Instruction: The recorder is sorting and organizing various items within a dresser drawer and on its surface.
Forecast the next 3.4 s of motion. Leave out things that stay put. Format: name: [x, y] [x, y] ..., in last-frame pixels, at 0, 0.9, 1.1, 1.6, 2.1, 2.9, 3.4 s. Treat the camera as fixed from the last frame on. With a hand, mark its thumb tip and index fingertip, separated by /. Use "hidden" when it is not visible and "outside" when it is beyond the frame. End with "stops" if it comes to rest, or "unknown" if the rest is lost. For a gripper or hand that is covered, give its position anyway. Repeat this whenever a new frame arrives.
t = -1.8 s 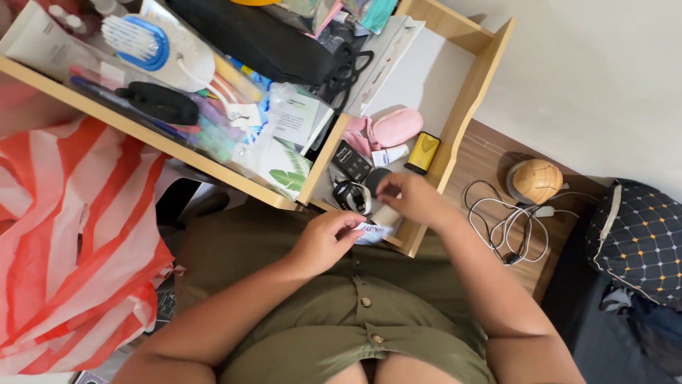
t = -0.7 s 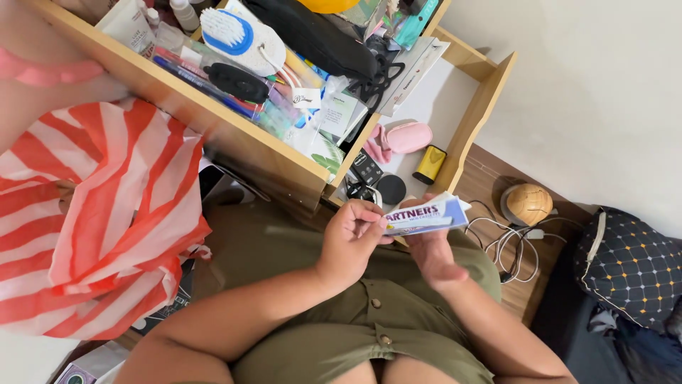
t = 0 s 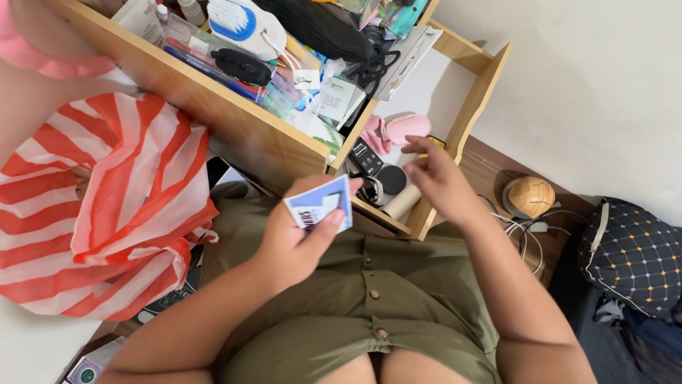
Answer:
blue and white Partners packet: [320, 207] [333, 233] [375, 200] [382, 197] [274, 194] [222, 194] [216, 191]
small white sachet: [328, 205] [336, 224] [378, 194] [387, 194] [281, 185] [225, 184] [222, 184]
black mouth tape box: [365, 158] [401, 154] [408, 166] [397, 169] [305, 159] [260, 155] [254, 158]
black and white watches: [369, 189] [369, 189] [367, 186] [363, 182] [360, 178] [406, 60] [398, 57]
left hand: [346, 219]/[350, 192] [344, 235]/[349, 209] [384, 204]/[377, 168] [391, 204]/[388, 174] [302, 202]/[287, 144] [253, 193]/[239, 141] [245, 195]/[234, 144]
right hand: [406, 175]/[406, 142] [405, 163]/[404, 154] [413, 181]/[410, 168] [362, 180]/[353, 174] [364, 193]/[368, 186] [416, 46]/[404, 56] [397, 49]/[404, 51]

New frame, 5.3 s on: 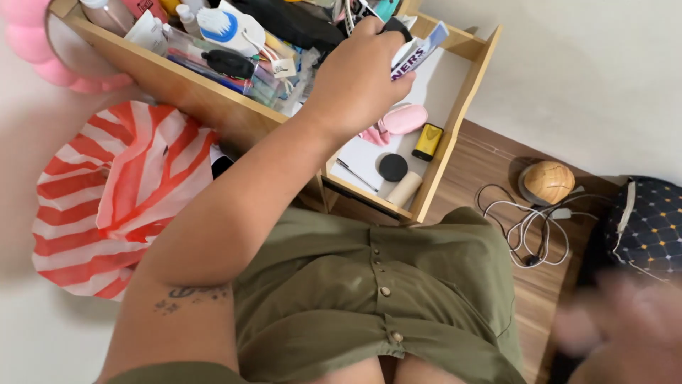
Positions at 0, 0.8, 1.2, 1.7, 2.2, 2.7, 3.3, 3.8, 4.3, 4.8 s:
blue and white Partners packet: [418, 53] outside outside [303, 23] [425, 9] [407, 20] [400, 32] stops
small white sachet: hidden outside [288, 2] [296, 36] outside outside [388, 3] [374, 15] stops
black mouth tape box: [395, 31] [374, 63] [340, 112] [328, 110] [325, 90] stops
round black compact: [392, 167] [392, 167] [392, 167] [392, 167] [392, 167] [392, 167] [392, 167] [390, 170] [376, 176] [391, 173]
white lint roller refill: [404, 189] [404, 189] [404, 189] [404, 189] [404, 189] [404, 189] [404, 189] [404, 189] [391, 208] [418, 151]
left hand: [407, 75]/[392, 57] outside [317, 16]/[310, 4] [343, 45]/[327, 23] [349, 11]/outside outside [380, 25]/[385, 19] [384, 180]/[390, 167] [378, 193]/[371, 165] [376, 183]/[395, 155]

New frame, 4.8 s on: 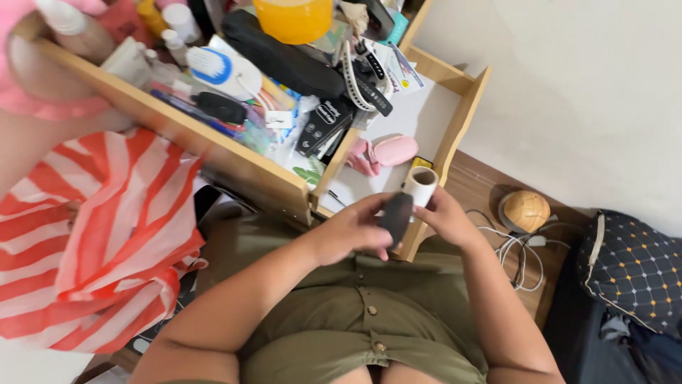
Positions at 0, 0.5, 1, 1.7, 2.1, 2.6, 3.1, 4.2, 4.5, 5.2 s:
round black compact: [395, 218] [366, 151] hidden hidden [324, 125] stops
white lint roller refill: [418, 189] [388, 187] [395, 190] [342, 165] [192, 57] [147, 49] [160, 83] stops
pink fabric band: [362, 157] [362, 157] [362, 157] [362, 157] [362, 157] [362, 157] [362, 157] [367, 178] [372, 184] [379, 198]
pink oval case: [394, 149] [394, 149] [394, 149] [394, 149] [394, 149] [394, 149] [394, 149] [390, 169] [391, 177] hidden
yellow and black power bank: [422, 164] [422, 164] [422, 164] [422, 164] [422, 164] [422, 164] [422, 164] [422, 164] [404, 188] hidden
thin pen: [337, 198] [337, 198] [337, 198] [337, 198] [337, 198] [337, 198] [337, 198] hidden hidden [380, 199]
left hand: [380, 228]/[399, 198] [353, 157]/[374, 124] [339, 104]/[339, 76] [332, 170]/[341, 120] [134, 21]/[154, 26] [141, 68]/[108, 24] [202, 131]/[183, 104] [367, 203]/[367, 191] [366, 202]/[364, 179] [388, 211]/[384, 212]
right hand: [409, 208]/[408, 190] [387, 194]/[379, 183] [392, 194]/[380, 183] [368, 208]/[375, 161] [358, 207]/[351, 185] [396, 207]/[389, 188] [428, 200]/[423, 184] [421, 200]/[394, 149] [414, 214]/[393, 161] [392, 227]/[388, 180]

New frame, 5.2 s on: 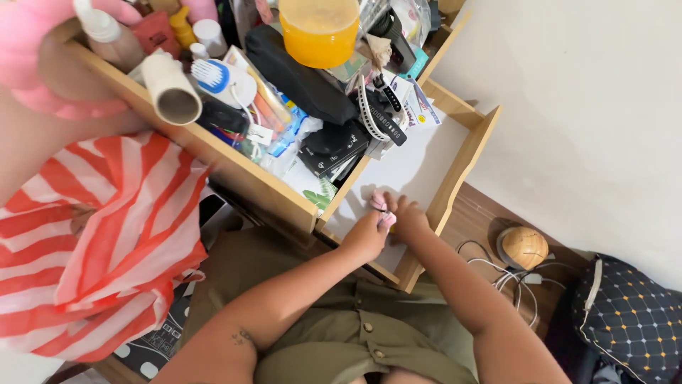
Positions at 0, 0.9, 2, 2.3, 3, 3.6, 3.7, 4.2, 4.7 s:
pink fabric band: [382, 210] [167, 54] hidden hidden hidden hidden hidden hidden hidden
pink oval case: hidden [446, 193] [402, 197] [342, 91] [270, 81] [221, 66] stops
yellow and black power bank: hidden [474, 234] [437, 229] [412, 164] [390, 159] [288, 144] [274, 146] [265, 132] [290, 146]
thin pen: [382, 211] hidden [269, 67] hidden hidden hidden hidden hidden hidden
left hand: [388, 224]/[384, 224] [310, 52]/[317, 40] [380, 154]/[370, 120] [334, 90]/[330, 57] [286, 83]/[296, 46] [291, 151]/[297, 101] [275, 149]/[280, 104] [253, 120]/[250, 90] [280, 143]/[273, 133]
right hand: [390, 240]/[390, 192] [472, 211]/[445, 188] [440, 207]/[403, 181] [415, 143]/[389, 124] [405, 160]/[382, 118] [377, 177]/[377, 128] [359, 186]/[353, 144] [305, 206]/[297, 161] [315, 196]/[313, 166]

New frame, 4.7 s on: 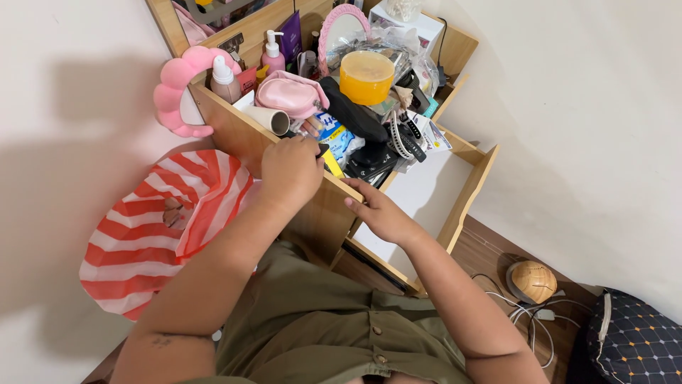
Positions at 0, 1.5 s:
left hand: [320, 161]/[315, 154] [388, 209]/[379, 177]
right hand: [345, 201]/[342, 182] [440, 226]/[462, 198]

